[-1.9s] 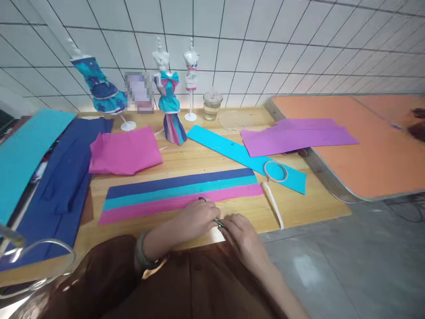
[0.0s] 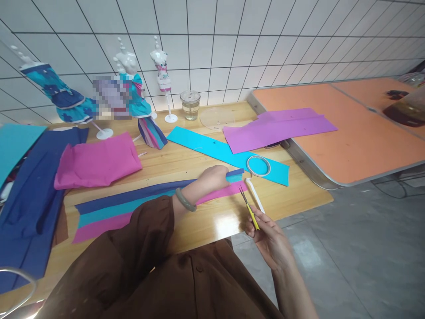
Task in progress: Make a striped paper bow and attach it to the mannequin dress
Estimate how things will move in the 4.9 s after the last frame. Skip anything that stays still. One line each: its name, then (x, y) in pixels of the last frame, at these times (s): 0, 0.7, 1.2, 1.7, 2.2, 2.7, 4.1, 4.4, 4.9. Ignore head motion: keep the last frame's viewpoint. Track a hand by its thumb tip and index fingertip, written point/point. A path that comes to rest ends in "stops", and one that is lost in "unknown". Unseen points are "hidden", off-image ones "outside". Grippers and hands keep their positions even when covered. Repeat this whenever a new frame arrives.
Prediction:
yellow and black thread snips: (250, 210) (258, 212) (262, 209) (262, 209) (264, 208) (263, 212) (245, 198) stops
right hand: (257, 217)/(250, 207) (262, 217)/(257, 208) (265, 216)/(259, 209) (265, 217)/(260, 210) (263, 219)/(261, 209) (268, 213)/(253, 212) (250, 195)/(241, 205) stops

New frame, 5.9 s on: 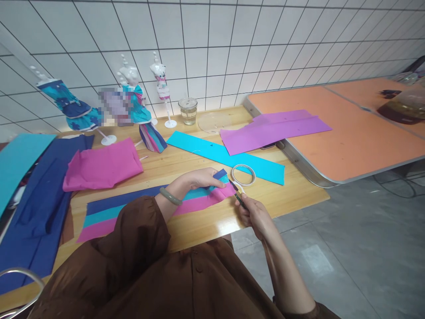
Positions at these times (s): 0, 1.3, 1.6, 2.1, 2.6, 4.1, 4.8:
navy, teal and pink striped paper strip: (155, 194) (161, 192) (159, 192) (165, 197) (165, 198) (117, 210) (114, 208)
yellow and black thread snips: (238, 196) (252, 184) (253, 183) (257, 180) (259, 178) (204, 182) (205, 182)
left hand: (227, 187)/(225, 187) (240, 191)/(235, 187) (233, 188)/(234, 184) (192, 181)/(193, 176) (146, 200)/(141, 200) (83, 211)/(89, 194) (102, 201)/(104, 192)
right hand: (242, 193)/(237, 203) (244, 191)/(241, 194) (245, 188)/(242, 190) (248, 187)/(248, 190) (248, 185)/(253, 191) (199, 190)/(201, 195) (205, 190)/(212, 184)

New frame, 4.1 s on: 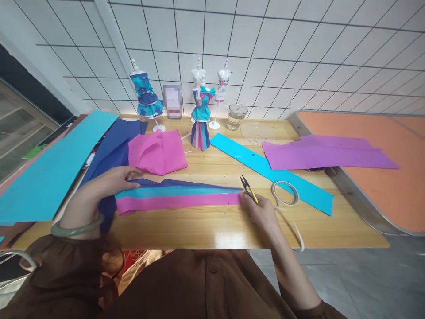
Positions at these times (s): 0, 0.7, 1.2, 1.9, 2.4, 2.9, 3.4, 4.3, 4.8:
roll of white double-sided tape: (285, 193) (285, 193) (285, 193) (286, 193) (278, 201) (276, 203) (269, 207) stops
left hand: (146, 186)/(148, 172) (168, 182)/(167, 175) (224, 219)/(223, 200) (245, 233)/(243, 235) (263, 234)/(262, 240) (272, 226)/(268, 234) (258, 223)/(250, 231) (256, 224)/(254, 226) (259, 223)/(256, 226)
right hand: (244, 195)/(242, 200) (248, 197)/(253, 192) (268, 218)/(266, 214) (284, 208)/(283, 208) (280, 213)/(279, 211) (269, 221)/(264, 217) (268, 223)/(262, 218) (268, 222)/(262, 218) (282, 208)/(282, 203)

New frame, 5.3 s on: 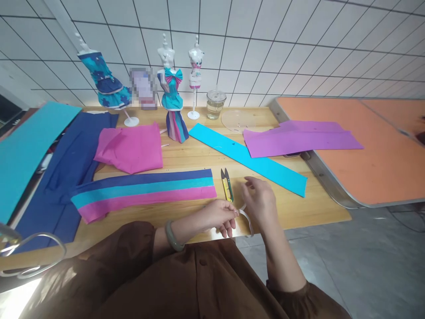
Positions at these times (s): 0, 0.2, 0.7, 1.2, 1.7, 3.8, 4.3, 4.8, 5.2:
yellow and black thread snips: (226, 185) (225, 181) (251, 194) (257, 199) (230, 201) (225, 193) (238, 192) (244, 210) (244, 210)
roll of white double-sided tape: (243, 198) (257, 196) (246, 193) (250, 188) (247, 182) stops
left hand: (239, 214)/(237, 218) (238, 217)/(234, 218) (233, 205)/(229, 211) (229, 192)/(226, 196) (226, 188)/(225, 192) (215, 182)/(214, 186) (197, 176)/(202, 171) (199, 198)/(208, 191) (199, 201)/(207, 197)
right hand: (244, 185)/(245, 179) (224, 186)/(228, 179) (252, 191)/(247, 185) (249, 198)/(249, 197) (235, 204)/(227, 215) (227, 197)/(225, 202) (240, 199)/(247, 193) (210, 200)/(207, 196) (208, 199)/(205, 193)

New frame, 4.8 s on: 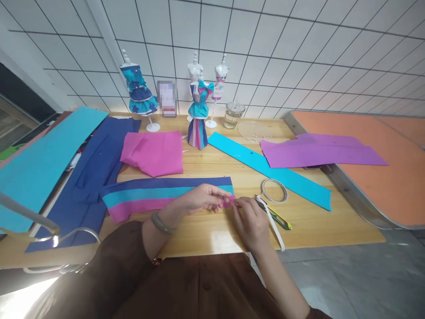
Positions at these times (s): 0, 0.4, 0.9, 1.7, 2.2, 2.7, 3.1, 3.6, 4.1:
left hand: (227, 204)/(234, 198) (227, 208)/(234, 205) (228, 218)/(239, 210) (225, 217)/(236, 211) (226, 216)/(238, 208) (226, 203)/(231, 199) (220, 199)/(230, 193) (223, 202)/(226, 202) (222, 196)/(225, 200)
right hand: (236, 207)/(233, 203) (233, 206)/(230, 200) (234, 206)/(231, 201) (234, 208)/(230, 201) (237, 206)/(232, 203) (248, 201)/(243, 201) (233, 212)/(234, 193) (237, 206)/(236, 188) (235, 219)/(226, 205)

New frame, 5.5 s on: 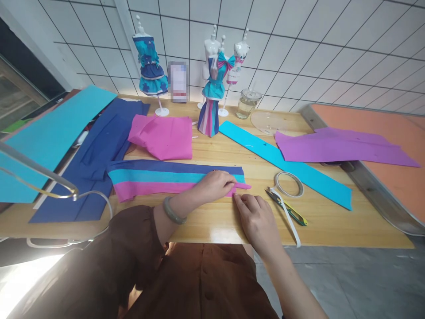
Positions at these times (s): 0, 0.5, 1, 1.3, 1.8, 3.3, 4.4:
left hand: (233, 184)/(236, 189) (233, 184)/(236, 189) (234, 185)/(235, 190) (233, 188)/(232, 191) (232, 189)/(239, 184) (235, 189)/(241, 184) (235, 194)/(246, 180)
right hand: (242, 207)/(234, 195) (241, 207)/(234, 195) (241, 208)/(235, 196) (241, 208)/(235, 196) (241, 208)/(234, 195) (243, 197)/(239, 193) (244, 198)/(240, 192)

